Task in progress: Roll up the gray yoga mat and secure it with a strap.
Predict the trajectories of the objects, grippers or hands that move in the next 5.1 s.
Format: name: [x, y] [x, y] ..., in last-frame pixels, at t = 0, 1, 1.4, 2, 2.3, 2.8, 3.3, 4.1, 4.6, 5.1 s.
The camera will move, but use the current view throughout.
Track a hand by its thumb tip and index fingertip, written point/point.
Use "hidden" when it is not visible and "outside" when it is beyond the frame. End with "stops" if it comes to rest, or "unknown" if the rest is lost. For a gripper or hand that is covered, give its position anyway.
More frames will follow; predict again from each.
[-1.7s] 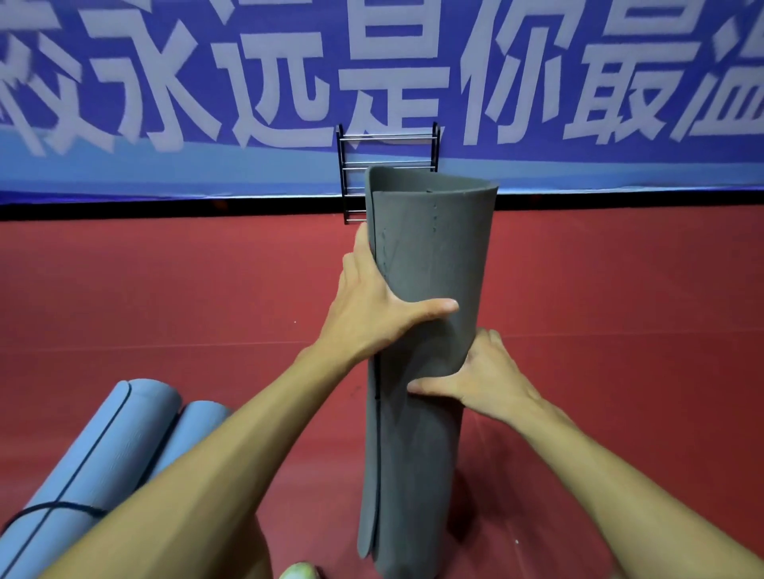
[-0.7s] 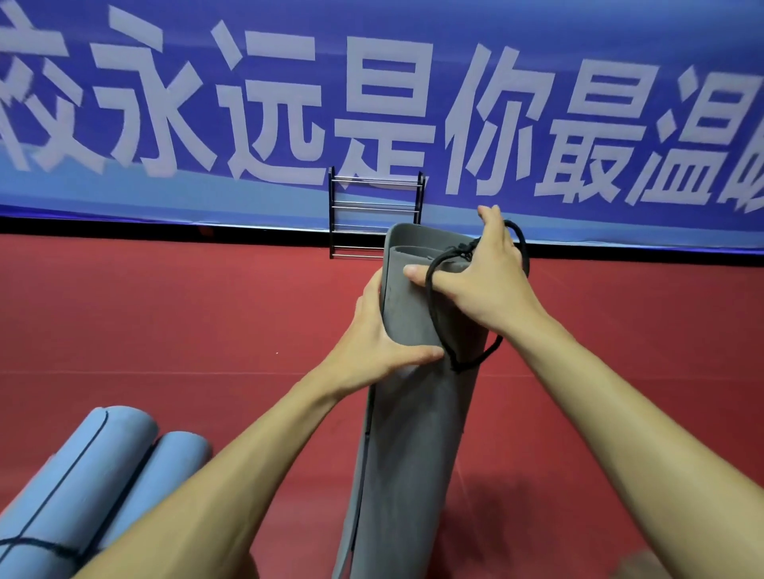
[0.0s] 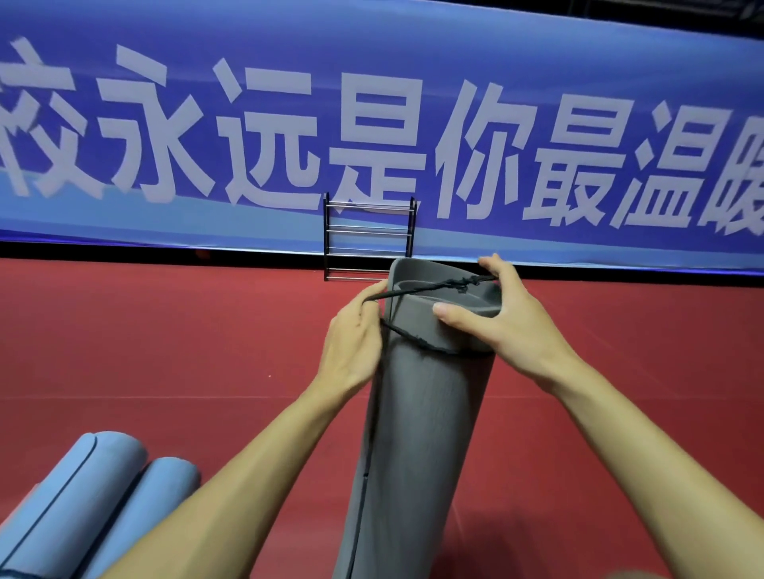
gray yoga mat: [424, 424] [416, 427] [415, 434] [424, 453] [417, 448] [407, 453] [406, 463] [394, 459] stops
black elastic strap: [436, 320] [429, 350] [428, 347] [442, 394] [428, 396] [414, 402] [411, 446] [396, 474] [394, 470] [395, 487]
left hand: [370, 301]/[399, 281] [378, 321]/[383, 318] [370, 339]/[383, 303] [377, 320]/[403, 314] [376, 341]/[401, 341] [368, 368]/[382, 328] [391, 432]/[388, 400] [382, 484]/[370, 400] [390, 454]/[368, 391] [377, 507]/[366, 427]
right hand: [434, 305]/[474, 254] [504, 260]/[443, 290] [480, 310]/[454, 308] [455, 405]/[452, 336] [425, 398]/[445, 345] [429, 369]/[441, 337] [412, 444]/[417, 392] [405, 489]/[414, 404] [393, 458]/[415, 400] [408, 493]/[407, 425]

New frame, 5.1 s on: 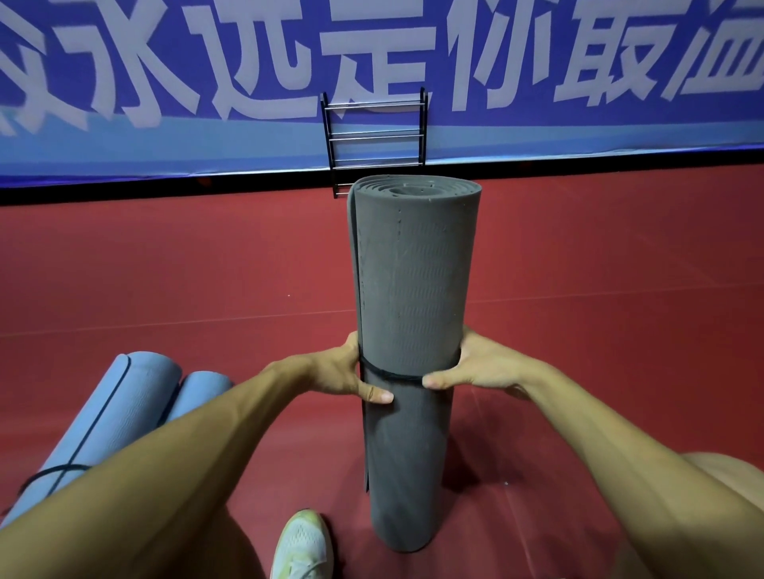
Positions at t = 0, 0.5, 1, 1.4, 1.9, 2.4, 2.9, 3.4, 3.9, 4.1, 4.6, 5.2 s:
gray yoga mat: [411, 356] [408, 357] [421, 361] [416, 370] [417, 385] [436, 369] [422, 346] [410, 288] outside outside outside outside
black elastic strap: [408, 378] [407, 394] [422, 438] [422, 438] [422, 438] [422, 438] [421, 369] [408, 276] outside outside outside outside
left hand: [395, 401]/[380, 329] [380, 403]/[377, 327] [353, 151]/[377, 169] [405, 170]/[395, 213] [397, 192]/[411, 212] [449, 326]/[417, 251] [434, 212]/[403, 180] [416, 171]/[411, 192] outside outside outside outside
right hand: [425, 386]/[421, 322] [423, 406]/[430, 318] [510, 126]/[477, 159] [427, 153]/[439, 210] [426, 194]/[420, 208] [479, 192]/[468, 192] [471, 185]/[469, 189] [417, 179]/[432, 180] outside outside outside outside

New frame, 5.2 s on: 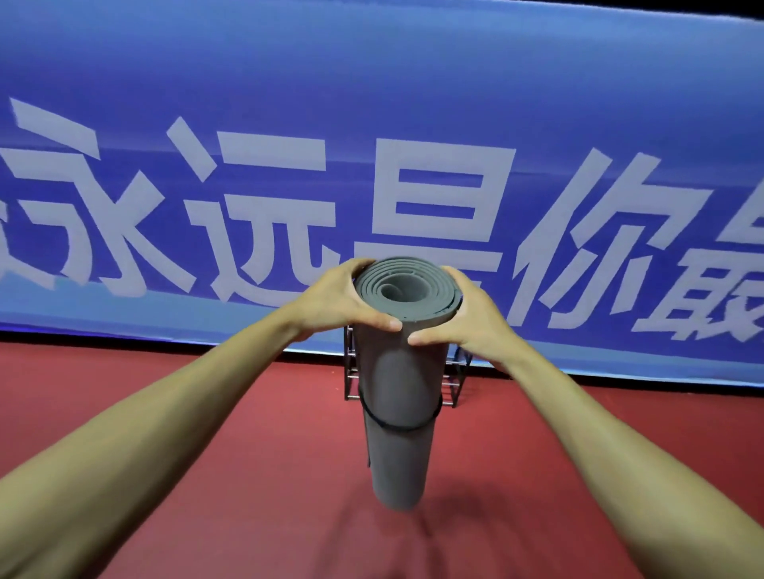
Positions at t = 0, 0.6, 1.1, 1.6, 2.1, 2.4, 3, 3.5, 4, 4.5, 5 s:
gray yoga mat: [402, 382] [396, 275] [389, 241] [384, 242] [374, 268] [370, 280] [378, 275] [372, 310] [366, 333] [368, 332] [368, 325]
black elastic strap: [401, 426] [398, 268] [390, 232] [380, 233] [373, 261] [368, 276] [375, 274] hidden hidden hidden hidden
left hand: [395, 328]/[387, 274] [401, 206]/[396, 185] [389, 182]/[383, 163] [384, 193]/[379, 177] [378, 226]/[374, 210] [372, 241]/[367, 226] [378, 236]/[372, 220] [372, 278]/[367, 262] [365, 307]/[361, 288] [367, 301]/[359, 287] [377, 290]/[374, 284]
right hand: [409, 341]/[422, 278] [406, 216]/[414, 191] [394, 189]/[410, 158] [383, 196]/[399, 172] [379, 231]/[388, 203] [375, 245]/[383, 218] [380, 240]/[388, 214] [375, 284]/[380, 256] [370, 310]/[376, 287] [375, 311]/[387, 288] [392, 305]/[398, 300]

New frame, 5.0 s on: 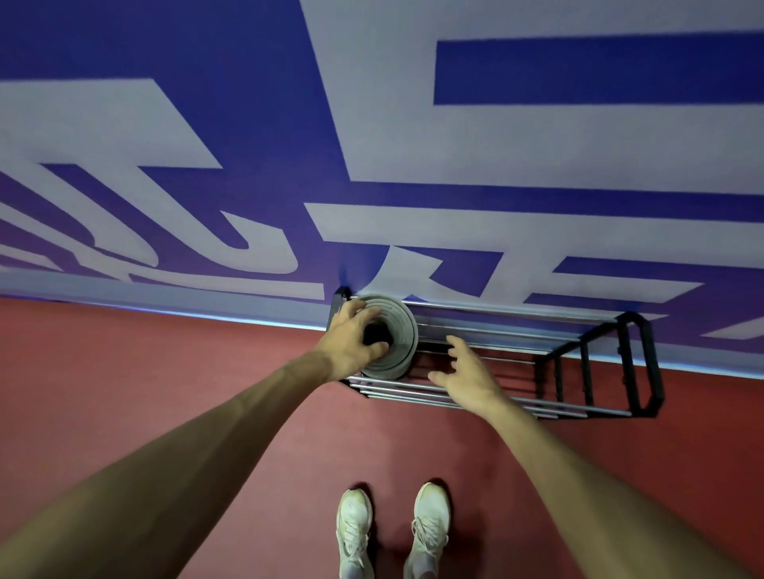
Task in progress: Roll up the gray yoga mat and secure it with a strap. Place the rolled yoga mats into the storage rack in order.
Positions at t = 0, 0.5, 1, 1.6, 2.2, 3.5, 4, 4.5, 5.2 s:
gray yoga mat: [387, 339] [382, 356] stops
left hand: [386, 347]/[380, 310] [396, 345]/[399, 313] unknown
right hand: [427, 374]/[447, 336] [443, 385]/[447, 344] unknown

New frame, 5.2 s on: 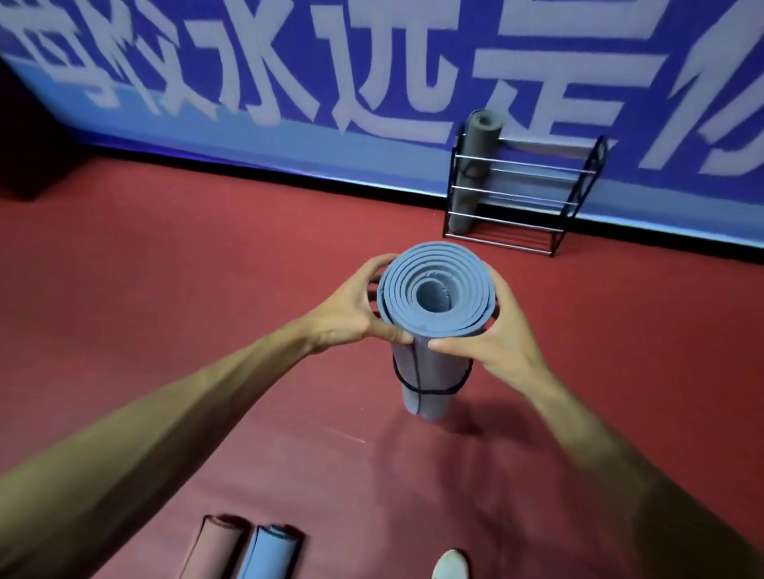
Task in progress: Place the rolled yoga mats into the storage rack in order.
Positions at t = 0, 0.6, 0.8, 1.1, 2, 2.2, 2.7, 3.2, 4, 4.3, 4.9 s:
rolled blue yoga mat: [433, 340] [552, 187] [545, 142] [551, 111] [574, 26] [565, 27] [554, 32] [547, 45] [521, 124] [508, 150] [496, 184]
left hand: [411, 347]/[405, 264] [572, 125]/[561, 65] [566, 72]/[576, 16] [575, 33]/outside outside outside outside outside [543, 52]/[536, 38] [520, 92]/[512, 77] [507, 136]/[501, 115]
right hand: [427, 351]/[469, 262] [571, 135]/[611, 49] [569, 91]/[615, 4] [577, 47]/outside outside outside outside outside [539, 61]/[549, 46] [524, 96]/[532, 80] [509, 134]/[519, 117]

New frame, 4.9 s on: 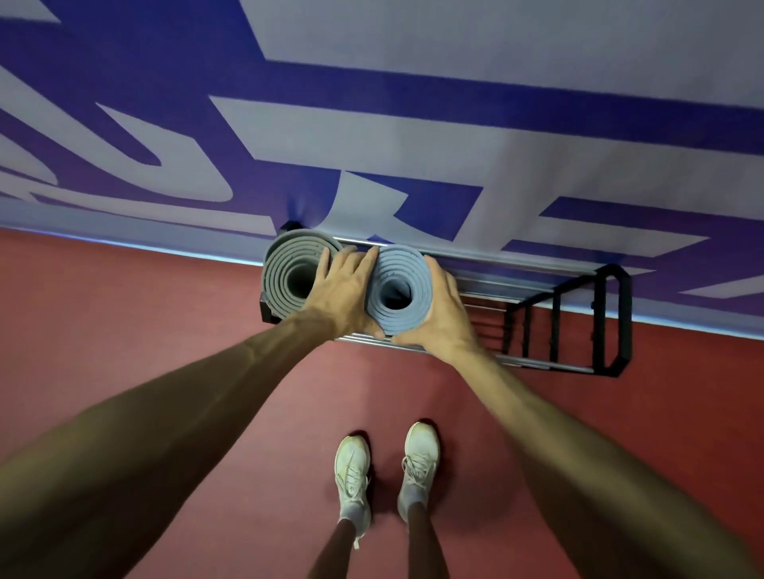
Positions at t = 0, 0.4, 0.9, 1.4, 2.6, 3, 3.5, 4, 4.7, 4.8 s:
left hand: [387, 333]/[373, 240] [390, 335]/[384, 251] [391, 307]/[372, 268] outside unknown
right hand: [390, 342]/[418, 256] [407, 358]/[449, 263] [445, 336]/[451, 272] outside unknown

